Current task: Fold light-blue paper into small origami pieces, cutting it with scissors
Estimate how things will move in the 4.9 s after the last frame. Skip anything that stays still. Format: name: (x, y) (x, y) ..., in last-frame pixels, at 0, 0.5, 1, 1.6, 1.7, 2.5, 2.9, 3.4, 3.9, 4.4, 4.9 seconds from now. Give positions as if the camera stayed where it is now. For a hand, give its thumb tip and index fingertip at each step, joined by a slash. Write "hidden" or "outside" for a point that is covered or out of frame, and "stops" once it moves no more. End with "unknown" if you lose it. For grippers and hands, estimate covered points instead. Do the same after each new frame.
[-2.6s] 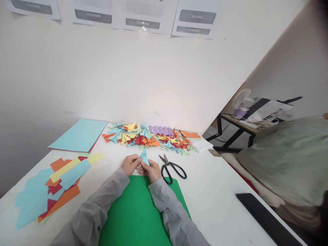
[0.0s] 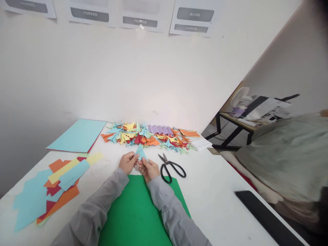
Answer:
right hand: (142, 158)/(141, 160) (141, 158)/(142, 162) (142, 157)/(140, 159) (138, 162)/(136, 165) (138, 162)/(137, 166) (139, 163)/(138, 167) (138, 160)/(137, 168) (139, 160)/(138, 170) (137, 160)/(137, 170) (138, 162)/(139, 169) (139, 161)/(141, 172)

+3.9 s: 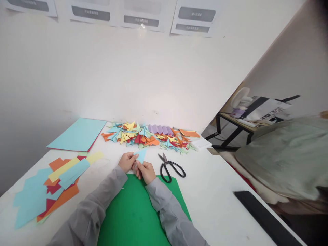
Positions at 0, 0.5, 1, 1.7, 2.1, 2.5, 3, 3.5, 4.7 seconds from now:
small folded light-blue paper: (141, 156) (142, 156) (142, 155) (140, 154) (141, 154) (142, 157) (142, 159) (141, 164) (142, 170)
left hand: (139, 155)/(135, 162) (142, 159)/(137, 163) (139, 154)/(136, 162) (133, 149)/(135, 157) (136, 156)/(137, 146) (139, 156)/(138, 156) (140, 156)/(137, 159) (142, 158)/(139, 161) (143, 163)/(140, 167)

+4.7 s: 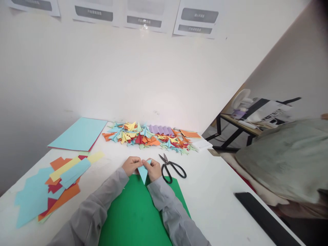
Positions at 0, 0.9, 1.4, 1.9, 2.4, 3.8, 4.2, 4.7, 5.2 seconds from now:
small folded light-blue paper: (143, 170) (144, 169) (144, 169) (143, 165) (141, 159) (139, 156) stops
left hand: (144, 163)/(141, 167) (144, 161)/(138, 166) (146, 161)/(141, 166) (143, 158)/(139, 165) (140, 154)/(137, 158) (136, 151)/(135, 157) (143, 159)/(140, 150) stops
right hand: (143, 160)/(146, 166) (151, 154)/(150, 165) (144, 158)/(148, 166) (154, 153)/(146, 161) (141, 160)/(143, 167) (140, 160)/(141, 162) (142, 161)/(142, 163) (140, 160)/(142, 163) (139, 162)/(141, 164)

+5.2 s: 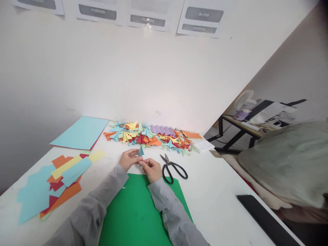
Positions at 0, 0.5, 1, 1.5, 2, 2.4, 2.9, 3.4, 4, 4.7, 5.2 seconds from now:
small folded light-blue paper: (141, 154) (141, 156) (144, 159) (145, 163) (147, 165) (145, 167) (145, 166) (142, 163) (142, 160) (141, 162) (141, 163)
left hand: (142, 158)/(140, 150) (141, 156)/(140, 150) (143, 160)/(145, 152) (143, 159)/(147, 153) (146, 165)/(147, 157) (145, 160)/(147, 158) (145, 160)/(146, 159) (143, 156)/(146, 156) (142, 158)/(143, 154) (141, 157)/(143, 156) (144, 161)/(143, 156)
right hand: (140, 161)/(142, 164) (142, 159)/(144, 162) (147, 161)/(148, 156) (147, 162)/(146, 158) (146, 162)/(146, 159) (144, 162)/(144, 161) (145, 164)/(144, 162) (146, 162)/(143, 157) (145, 158)/(145, 159) (144, 159)/(145, 161) (146, 158)/(146, 158)

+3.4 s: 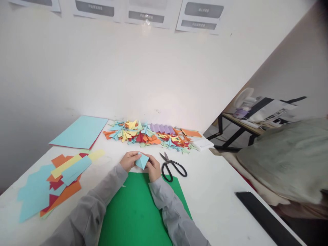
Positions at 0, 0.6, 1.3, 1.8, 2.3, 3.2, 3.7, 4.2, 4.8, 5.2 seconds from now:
left hand: (142, 155)/(145, 154) (141, 156)/(143, 153) (141, 155)/(143, 155) (143, 159)/(142, 155) (144, 164)/(143, 156) (143, 160)/(142, 157) (143, 158)/(142, 156) (142, 157)/(143, 157) (141, 157)/(141, 157) (144, 159)/(142, 160)

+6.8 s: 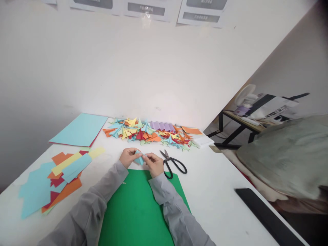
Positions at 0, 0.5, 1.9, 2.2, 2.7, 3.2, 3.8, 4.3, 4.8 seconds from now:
small folded light-blue paper: (139, 159) (138, 160) (145, 156) (145, 157) (144, 158) (144, 156) (145, 158) (146, 159) (144, 152)
left hand: (142, 154)/(141, 153) (141, 153)/(141, 155) (144, 157)/(143, 157) (144, 157)/(142, 158) (145, 158)/(142, 159) (146, 159)/(144, 160) (147, 167)/(145, 164) (147, 167)/(143, 164) (141, 151)/(139, 151)
right hand: (143, 156)/(143, 156) (143, 156)/(144, 160) (145, 155)/(145, 159) (149, 153)/(147, 162) (144, 155)/(147, 162) (149, 152)/(148, 160) (146, 154)/(145, 158) (150, 152)/(151, 158) (151, 151)/(151, 156)

